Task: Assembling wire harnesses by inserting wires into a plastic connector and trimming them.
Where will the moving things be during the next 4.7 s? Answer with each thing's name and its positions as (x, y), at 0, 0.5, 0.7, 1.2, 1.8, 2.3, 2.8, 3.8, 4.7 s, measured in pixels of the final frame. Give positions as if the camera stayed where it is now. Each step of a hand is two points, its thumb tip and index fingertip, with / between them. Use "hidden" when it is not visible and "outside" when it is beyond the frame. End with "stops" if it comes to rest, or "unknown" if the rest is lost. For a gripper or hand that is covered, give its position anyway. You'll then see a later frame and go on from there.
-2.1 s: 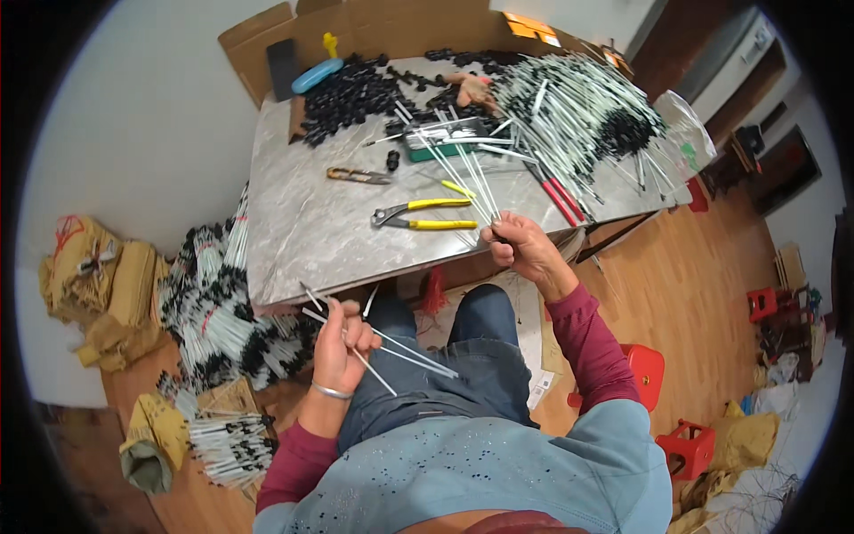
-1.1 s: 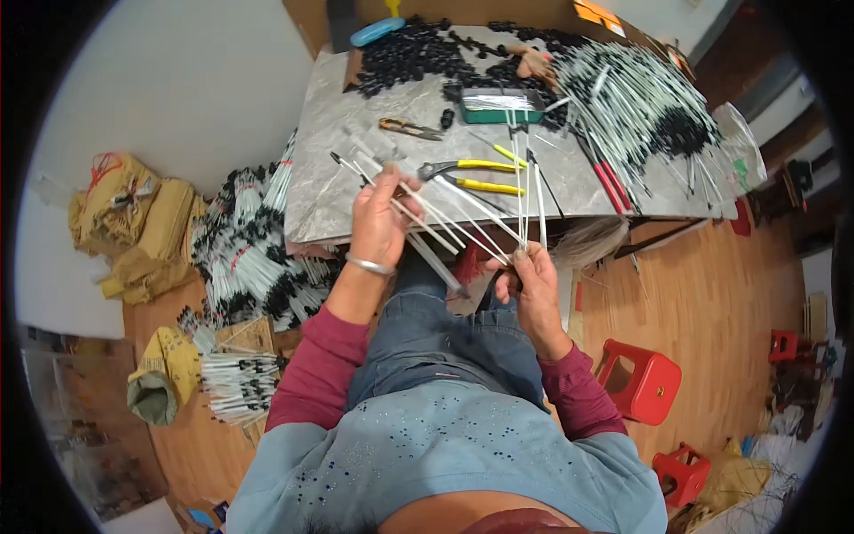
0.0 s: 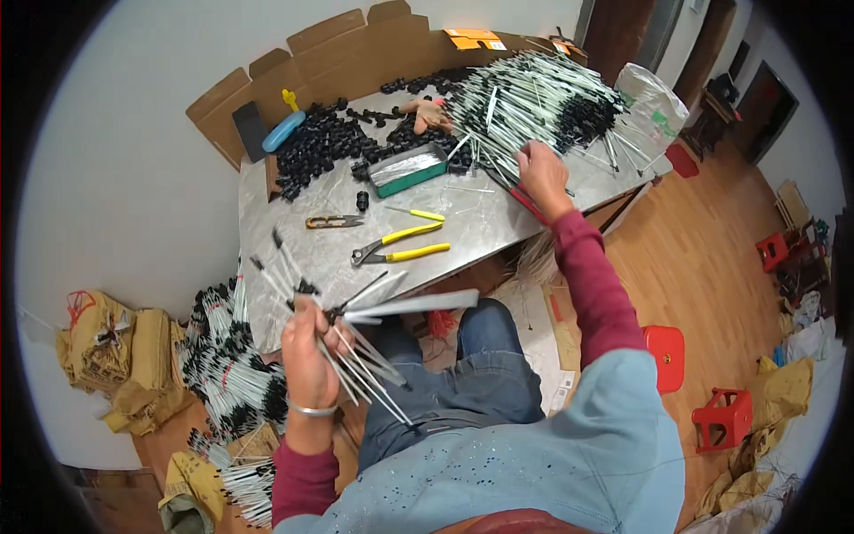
bundle of white rods with black tips: (334, 334) (336, 320) (371, 268) (396, 232) (276, 310) (393, 254) (378, 304) (400, 263) (374, 279)
left hand: (301, 297)/(316, 320) (312, 289)/(331, 271) (354, 230)/(370, 219) (389, 185)/(401, 190) (231, 266)/(255, 251) (411, 224)/(411, 217) (365, 276)/(378, 306) (430, 247)/(425, 256) (355, 238)/(375, 231)
right hand: (518, 157)/(523, 159) (506, 181)/(503, 188) (473, 212)/(473, 215) (446, 237)/(443, 244) (445, 216)/(453, 211) (443, 233)/(438, 232) (471, 147)/(481, 144) (438, 258)/(438, 249) (500, 163)/(490, 164)

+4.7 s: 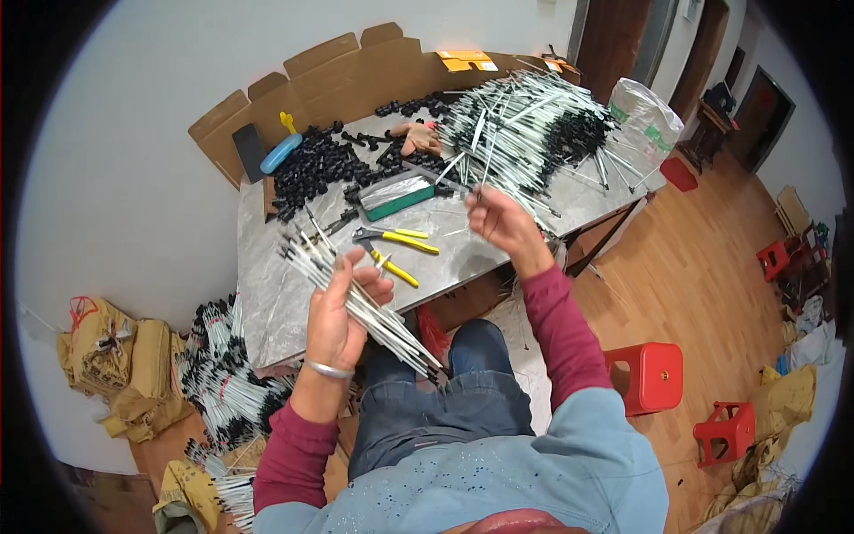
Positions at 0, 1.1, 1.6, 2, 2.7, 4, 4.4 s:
bundle of white rods with black tips: (358, 300) (365, 292) (382, 284) (380, 290) (333, 283) (337, 297) (338, 298)
left hand: (339, 261)/(359, 255) (350, 241)/(381, 232) (372, 242)/(396, 231) (400, 284)/(418, 251) (351, 269)/(360, 245) (332, 265)/(336, 243) (332, 268)/(348, 268)
right hand: (486, 186)/(476, 187) (477, 354)/(461, 349) (448, 364)/(442, 365) (500, 189)/(485, 200) (482, 171)/(479, 178) (417, 361)/(412, 358) (418, 361)/(416, 372)

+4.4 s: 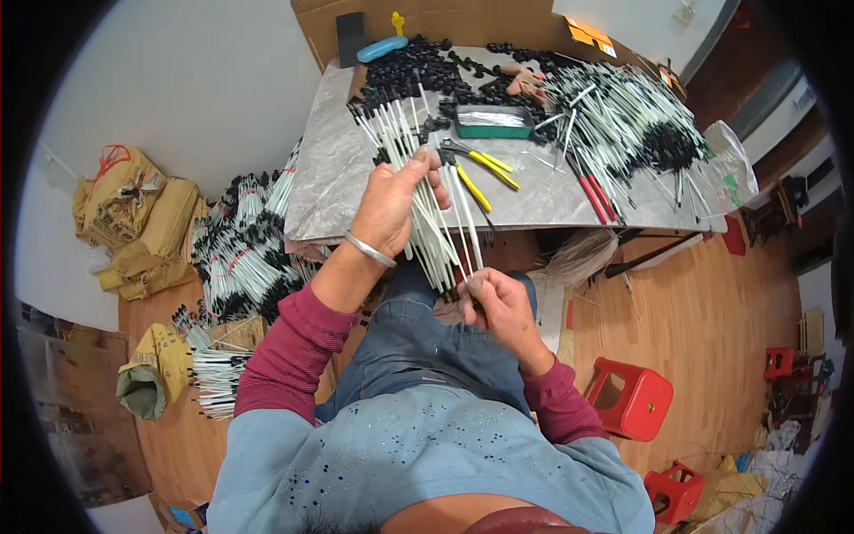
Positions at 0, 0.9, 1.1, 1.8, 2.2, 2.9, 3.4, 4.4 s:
bundle of white rods with black tips: (416, 190) (443, 266) (452, 265) (424, 142) (400, 122) (466, 276) (453, 266) (434, 221)
left hand: (424, 158)/(440, 164) (467, 269)/(479, 260) (476, 275)/(487, 266) (461, 151)/(481, 140) (442, 128)/(467, 112) (472, 301)/(494, 295) (464, 294)/(480, 278) (452, 221)/(461, 220)
right hand: (469, 283)/(461, 294) (517, 152)/(513, 139) (500, 167)/(448, 178) (513, 174)/(510, 148) (456, 225)/(415, 213) (537, 176)/(496, 170) (404, 221)/(394, 184) (547, 146)/(540, 147)

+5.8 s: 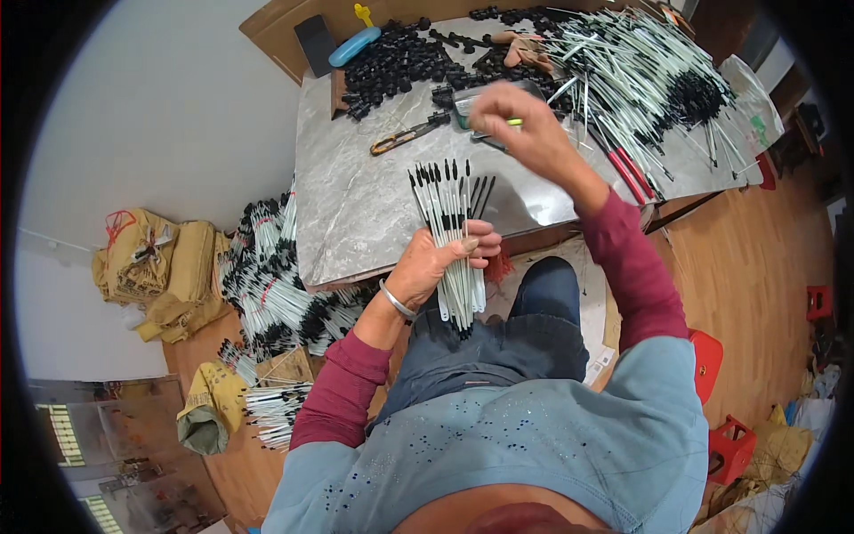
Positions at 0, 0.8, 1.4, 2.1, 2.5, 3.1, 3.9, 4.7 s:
right hand: (480, 118)/(476, 115) (491, 177)/(475, 165) (479, 169)/(464, 161) (482, 169)/(465, 159) (472, 163)/(459, 157) stops

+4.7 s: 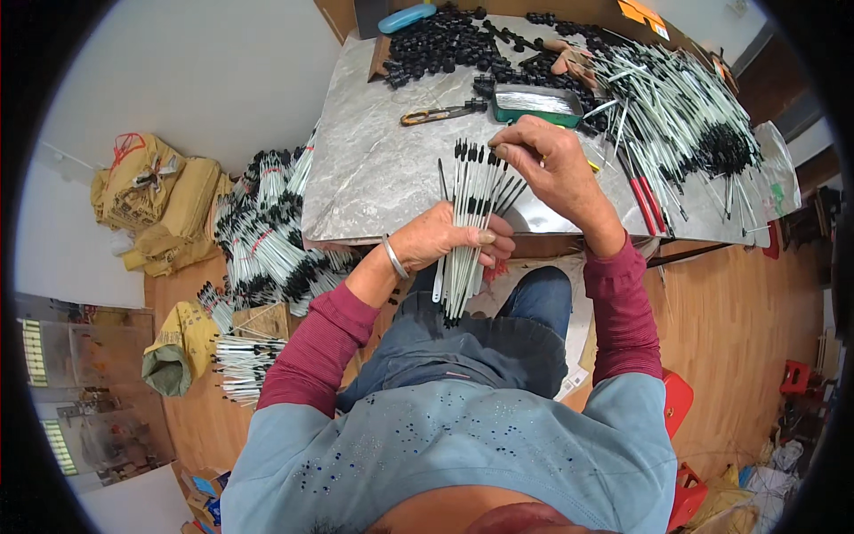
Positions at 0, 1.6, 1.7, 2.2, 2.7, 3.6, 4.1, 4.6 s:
right hand: (502, 149)/(499, 144) (492, 174)/(487, 160) (492, 173)/(487, 160) (495, 171)/(483, 157) (491, 175)/(483, 161) (496, 172)/(489, 154) stops

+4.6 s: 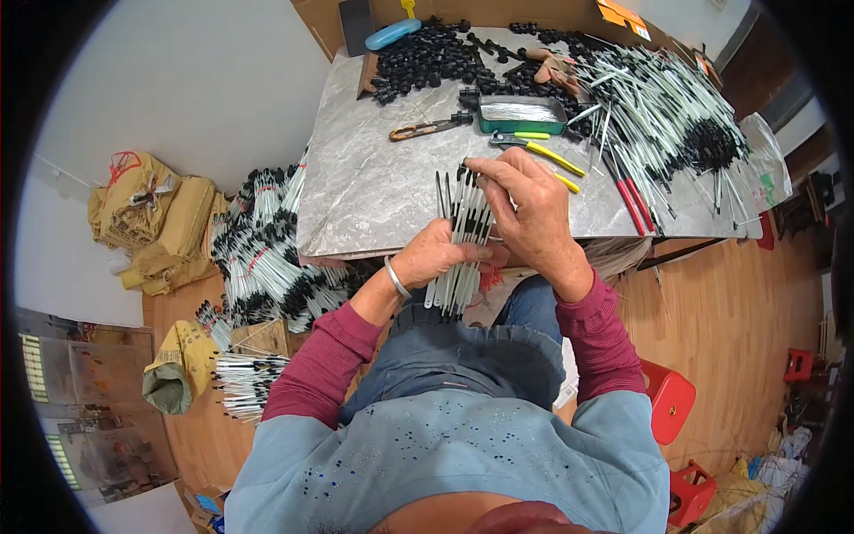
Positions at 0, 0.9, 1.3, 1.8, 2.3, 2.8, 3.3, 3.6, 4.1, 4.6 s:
left hand: (488, 255)/(501, 247) (493, 255)/(503, 249) (494, 255)/(506, 242) (492, 254)/(506, 238) (485, 256)/(499, 241) (486, 253)/(496, 250) (485, 254)/(491, 247) (482, 255)/(486, 246) (476, 257)/(483, 246) (483, 261)/(491, 253)
right hand: (487, 180)/(477, 164) (497, 180)/(479, 163) (501, 182)/(477, 162) (497, 178)/(474, 161) (492, 182)/(468, 166) (492, 184)/(470, 167) (492, 186)/(466, 170) (487, 184)/(462, 171) (473, 184)/(456, 175) (490, 217)/(477, 177)

